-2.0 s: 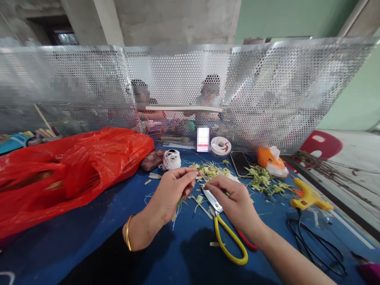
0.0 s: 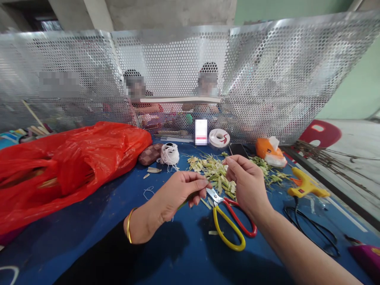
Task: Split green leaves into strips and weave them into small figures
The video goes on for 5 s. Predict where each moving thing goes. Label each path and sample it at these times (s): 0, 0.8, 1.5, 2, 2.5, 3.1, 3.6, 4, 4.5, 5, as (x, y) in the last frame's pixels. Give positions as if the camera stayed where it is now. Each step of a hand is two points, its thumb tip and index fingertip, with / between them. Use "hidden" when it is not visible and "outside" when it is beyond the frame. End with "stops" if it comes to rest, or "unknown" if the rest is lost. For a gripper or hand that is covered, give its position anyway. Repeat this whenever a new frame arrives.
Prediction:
folded green leaf strip: (185, 203) (206, 176) (202, 173) (157, 187) (201, 173) (197, 173) (156, 197) (161, 183) (209, 175) (200, 178)
left hand: (211, 181)/(210, 188) (204, 177)/(205, 184) (202, 172)/(204, 176) (203, 182)/(205, 186) (198, 171)/(202, 175) (196, 172)/(201, 176) (197, 174)/(202, 178) (205, 185)/(204, 194) (204, 176)/(208, 180) (197, 174)/(201, 176)
right hand: (226, 159)/(225, 166) (206, 177)/(202, 175) (209, 174)/(211, 181) (215, 179)/(210, 184) (207, 177)/(209, 187) (207, 187)/(203, 196) (208, 196)/(197, 200) (211, 177)/(211, 187) (216, 170)/(217, 175) (209, 188)/(202, 196)

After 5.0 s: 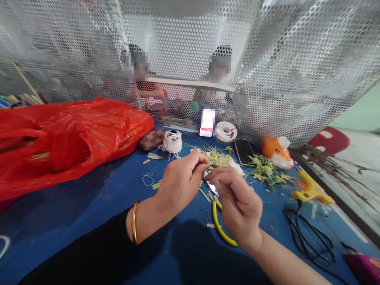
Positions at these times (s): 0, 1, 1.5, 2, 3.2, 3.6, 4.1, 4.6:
folded green leaf strip: (207, 170) (220, 173) (214, 164) (212, 164) (159, 184) (163, 173) (209, 165) (210, 165)
left hand: (204, 165)/(207, 168) (211, 174)/(215, 177) (209, 166)/(212, 165) (214, 164)/(213, 166) (205, 168)/(207, 172) (211, 178)/(213, 184) (208, 167)/(211, 168) (206, 166)/(211, 168)
right hand: (217, 182)/(210, 190) (219, 167)/(217, 169) (214, 169)/(212, 179) (214, 172)/(212, 182) (215, 175)/(212, 184) (221, 169)/(222, 179) (213, 171)/(215, 182) (215, 174)/(215, 185)

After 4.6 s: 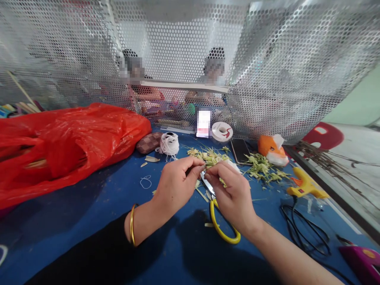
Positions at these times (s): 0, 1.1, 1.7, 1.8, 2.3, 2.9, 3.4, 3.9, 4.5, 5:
folded green leaf strip: (204, 165) (205, 166) (201, 167) (201, 168) (187, 196) (187, 213) (177, 245) (177, 248) (174, 253) (175, 258)
left hand: (201, 166)/(206, 169) (204, 164)/(204, 167) (204, 168)/(207, 169) (204, 169)/(207, 170) (203, 170)/(205, 175) (200, 181)/(205, 179) (171, 210)/(178, 201) (178, 204)/(175, 213) (181, 196)/(182, 203) (182, 201)/(185, 204)
right hand: (209, 174)/(210, 185) (213, 169)/(215, 179) (208, 177)/(205, 185) (207, 179)/(202, 189) (209, 169)/(209, 177) (198, 178)/(201, 181) (183, 198)/(192, 203) (182, 200)/(188, 204) (183, 202)/(183, 207) (194, 203)/(194, 208)

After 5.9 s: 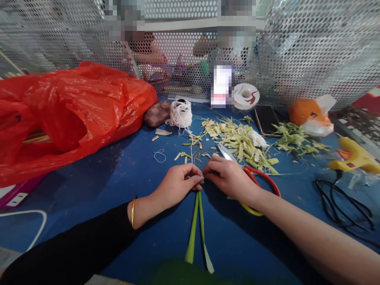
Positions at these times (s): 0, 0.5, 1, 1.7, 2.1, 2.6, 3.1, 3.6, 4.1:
folded green leaf strip: (198, 226) (198, 225) (198, 221) (197, 217) (199, 216) (199, 216) (196, 217) stops
left hand: (203, 178)/(202, 179) (203, 174)/(200, 175) (204, 179)/(199, 174) (196, 173)/(202, 169) (198, 172)/(202, 169) (196, 171)/(201, 170) (195, 170)/(201, 169) (190, 171)/(198, 165) (192, 172)/(198, 173)
right hand: (207, 173)/(205, 178) (206, 177)/(208, 182) (205, 170)/(203, 169) (204, 172)/(198, 173) (205, 172)/(203, 174) (205, 170)/(204, 174) (211, 171)/(210, 176) (222, 180)/(218, 185) (205, 171)/(206, 177)

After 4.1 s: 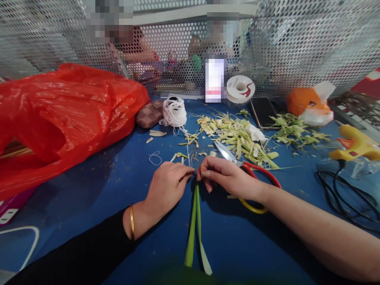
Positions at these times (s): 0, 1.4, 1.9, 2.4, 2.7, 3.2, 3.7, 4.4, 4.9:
left hand: (190, 174)/(196, 174) (191, 172)/(193, 180) (192, 172)/(193, 181) (197, 177)/(199, 177) (199, 179)/(199, 182) (199, 177)/(195, 178) (199, 177)/(195, 176) (193, 173)/(197, 174) (192, 173)/(196, 173)
right hand: (202, 172)/(203, 179) (202, 173)/(202, 179) (201, 173)/(205, 180) (202, 175)/(204, 180) (200, 173)/(200, 178) (204, 172)/(204, 178) (203, 174)/(201, 176) (203, 174)/(196, 170) (205, 172)/(196, 169)

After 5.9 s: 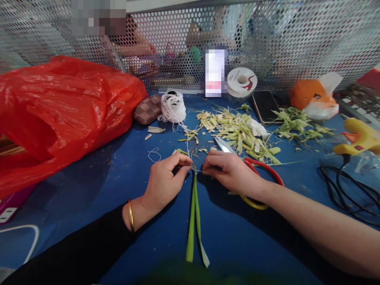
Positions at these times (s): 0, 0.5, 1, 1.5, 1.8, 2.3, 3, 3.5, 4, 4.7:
folded green leaf strip: (195, 217) (193, 218) (193, 211) (190, 211) (189, 213) (189, 212) (188, 216) (191, 216) (210, 179) (185, 161)
scissors with red and yellow handles: (248, 169) (248, 169) (248, 169) (248, 169) (248, 169) (248, 169) (248, 169) (248, 169) (248, 169) (240, 170)
left hand: (188, 166)/(191, 165) (186, 167)/(194, 165) (190, 174)/(192, 181) (192, 166)/(185, 178) (192, 166)/(191, 176) (194, 166)/(191, 177) (190, 155)/(189, 162) (226, 178)/(220, 179) (214, 184)/(221, 181) (195, 163)/(197, 167)
right hand: (206, 170)/(207, 177) (201, 176)/(208, 182) (198, 171)/(202, 176) (199, 168)/(203, 173) (198, 169)/(202, 175) (198, 176)/(202, 182) (198, 170)/(202, 176) (238, 175)/(235, 181) (219, 183)/(217, 175) (256, 173)/(252, 166)

